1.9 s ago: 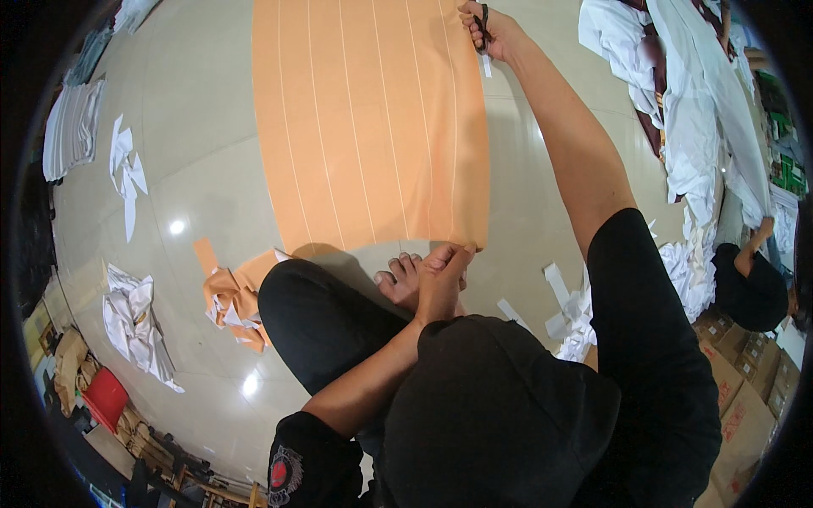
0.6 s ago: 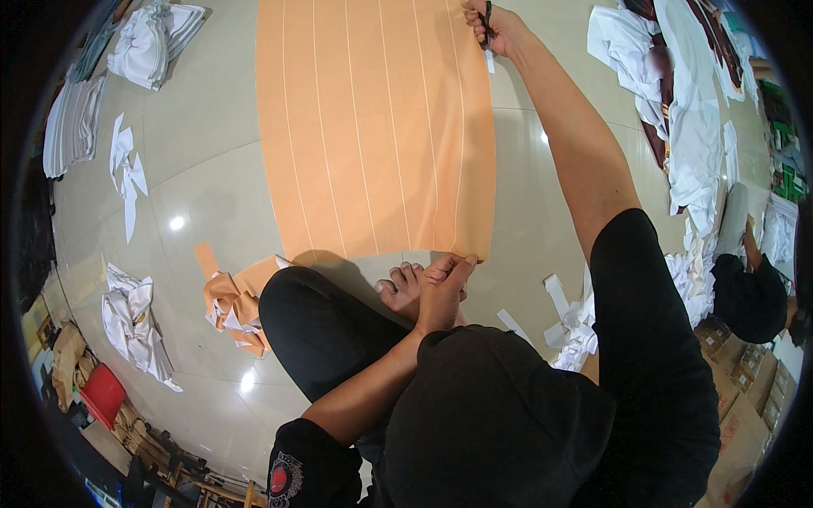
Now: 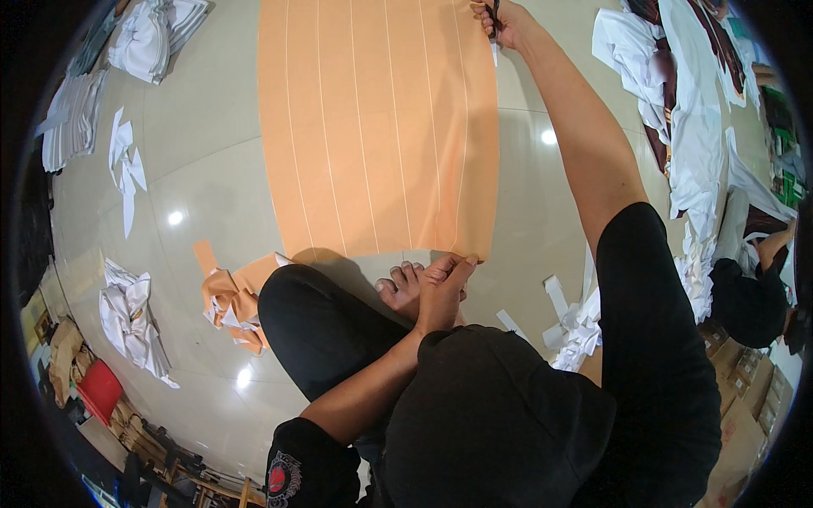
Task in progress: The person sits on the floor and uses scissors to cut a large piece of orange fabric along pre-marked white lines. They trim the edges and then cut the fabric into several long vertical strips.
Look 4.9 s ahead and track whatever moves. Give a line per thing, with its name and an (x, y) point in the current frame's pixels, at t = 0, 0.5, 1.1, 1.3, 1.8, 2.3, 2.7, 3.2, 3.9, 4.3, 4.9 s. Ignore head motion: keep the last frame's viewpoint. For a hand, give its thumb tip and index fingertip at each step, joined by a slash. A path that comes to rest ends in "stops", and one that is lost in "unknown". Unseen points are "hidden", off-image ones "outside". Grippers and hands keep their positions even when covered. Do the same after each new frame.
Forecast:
black scissors: (494, 14) (496, 16) (529, 55) (576, 156) (595, 273) outside outside (457, 70) (479, 159) (477, 159) (499, 156)
orange fabric sheet with white lines: (377, 104) (377, 106) (381, 102) (381, 102) (379, 90) (375, 92) (372, 75) (368, 52) (378, 61) (372, 67) (376, 74)
thin white fabric strip: (494, 55) (498, 48) (522, 53) (569, 104) (620, 263) stops
left hand: (471, 258)/(475, 266) (471, 259)/(476, 265) (468, 241)/(474, 238) (386, 179)/(373, 157) (330, 139)/(298, 100) (322, 100)/(290, 72) (314, 43)/(287, 21) (348, 115)/(321, 81) (340, 143)/(306, 113) (465, 214)/(474, 220) (444, 188)/(444, 197)
right hand: outside/(480, 7) (472, 2)/(483, 9) (524, 77)/(537, 93) (565, 180)/(572, 199) (578, 283)/(578, 298) (435, 14)/(455, 9) outside (453, 89)/(479, 78) (480, 184)/(504, 175) (481, 195)/(487, 186) (481, 193)/(486, 190)

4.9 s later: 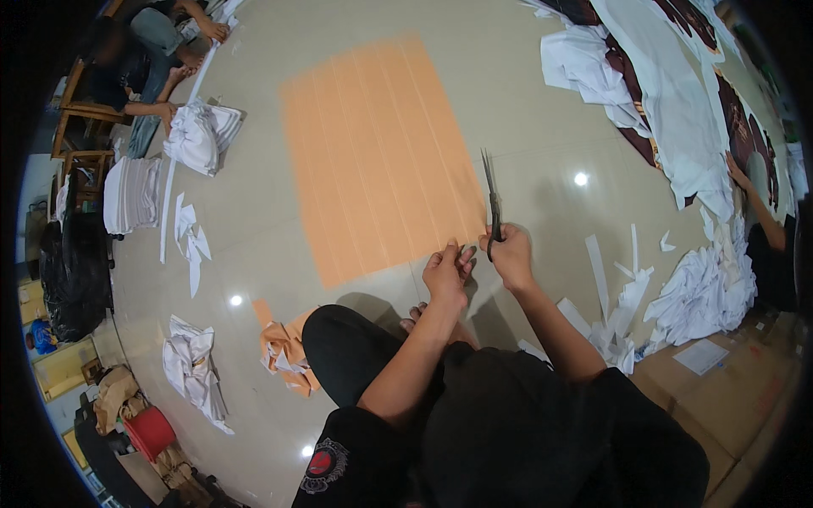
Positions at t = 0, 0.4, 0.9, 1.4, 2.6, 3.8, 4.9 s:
black scissors: (493, 203) (516, 281) (484, 293) (480, 288) (479, 284) (481, 280) (479, 274)
left hand: (451, 241)/(454, 249) (453, 253)/(456, 262) (455, 249)/(458, 260) stops
right hand: (483, 238)/(490, 235) (509, 306)/(511, 320) (480, 315)/(486, 334) (475, 307)/(478, 325) (473, 305)/(479, 322) (475, 303)/(480, 318) (473, 297)/(478, 310)

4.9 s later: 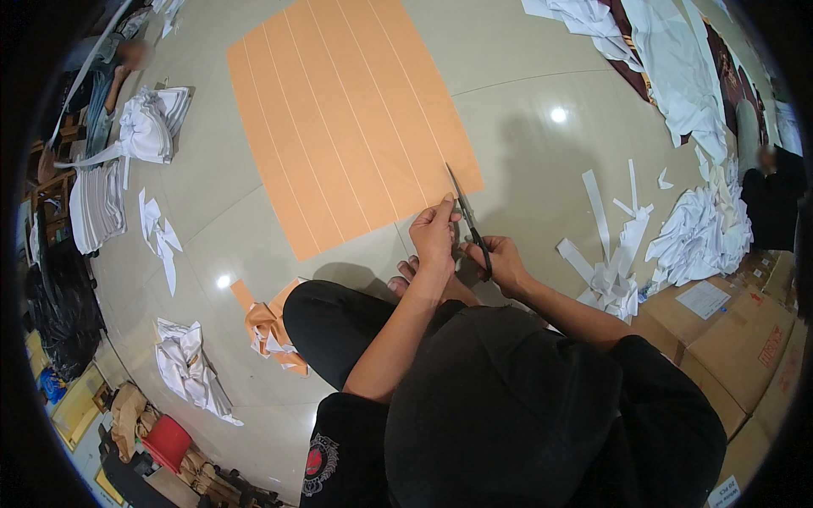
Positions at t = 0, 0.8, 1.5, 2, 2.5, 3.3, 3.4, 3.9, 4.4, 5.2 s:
black scissors: (469, 218) (464, 206) (464, 204) (464, 204) (462, 199) (458, 186) stops
right hand: (465, 245)/(472, 258) (463, 234)/(468, 246) (462, 231)/(469, 244) (462, 233)/(469, 244) (462, 228)/(468, 239) (459, 217)/(464, 225) stops

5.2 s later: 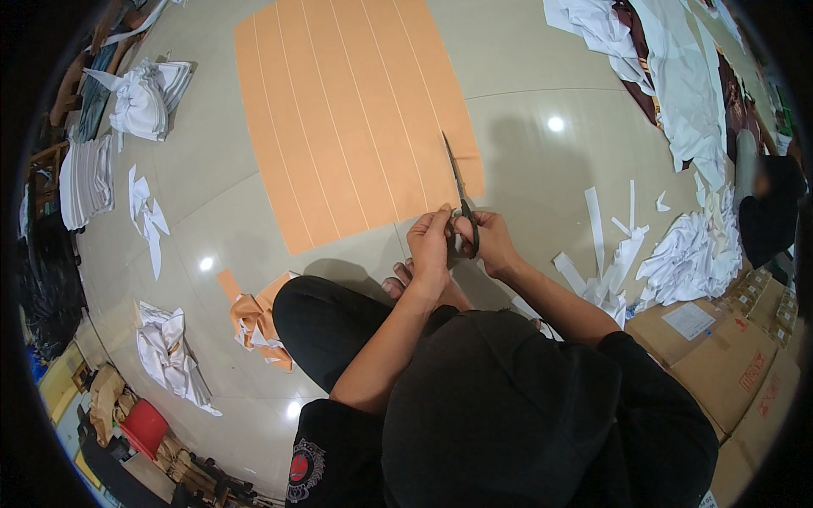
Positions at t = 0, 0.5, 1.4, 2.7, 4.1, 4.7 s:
black scissors: (460, 192) (461, 192) (457, 174) (457, 171) (453, 161) (449, 145)
right hand: (455, 223)/(458, 229) (455, 223)/(459, 231) (453, 199)/(462, 214) (451, 196)/(460, 213) (445, 183)/(456, 198) (441, 167)/(454, 184)

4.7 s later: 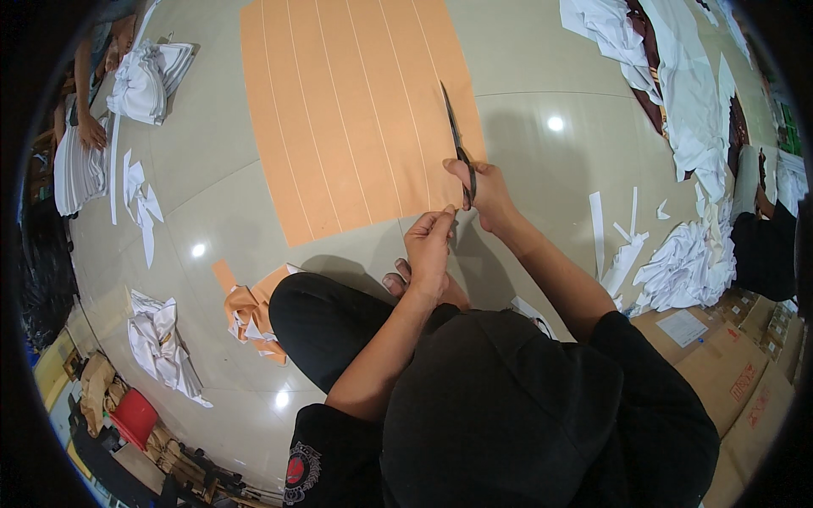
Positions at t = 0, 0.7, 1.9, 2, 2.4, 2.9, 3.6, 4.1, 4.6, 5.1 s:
black scissors: (457, 141) (458, 143) (453, 123) (453, 123) (453, 124) (454, 127) (450, 107) (450, 108) (450, 110) (445, 92)
right hand: (448, 163)/(460, 181) (448, 165)/(456, 179) (445, 145)/(457, 163) (445, 145)/(457, 163) (444, 147)/(456, 163) (444, 150)/(457, 164) (441, 128)/(458, 146) (440, 128)/(455, 144) (441, 130)/(455, 145) (436, 112)/(455, 129)

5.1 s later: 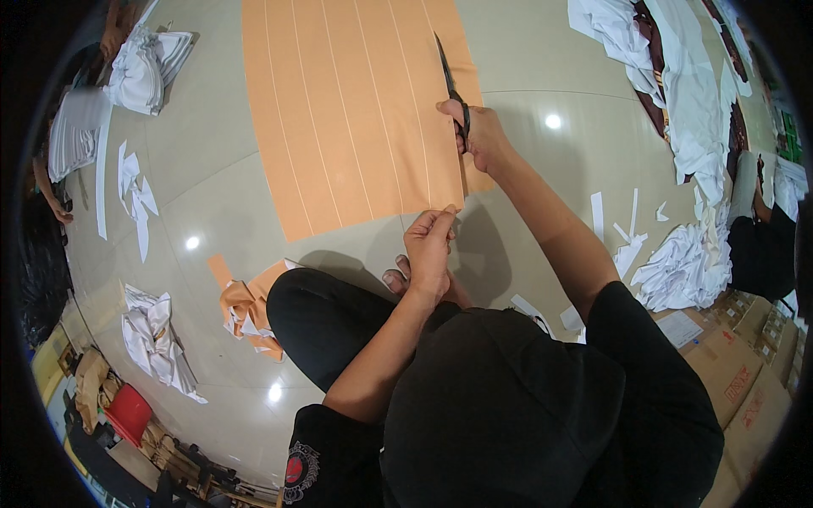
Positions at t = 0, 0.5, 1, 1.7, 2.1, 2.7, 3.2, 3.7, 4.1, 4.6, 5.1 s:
black scissors: (451, 88) (452, 90) (448, 78) (446, 72) (447, 74) (444, 62) (444, 60) (445, 63) (441, 50) stops
right hand: (440, 107)/(459, 125) (439, 110)/(457, 123) (438, 98)/(456, 113) (436, 90)/(453, 105) (437, 92)/(452, 106) (437, 82)/(453, 96) (434, 82)/(451, 92) (433, 85)/(451, 95) (432, 71)/(446, 82) stops

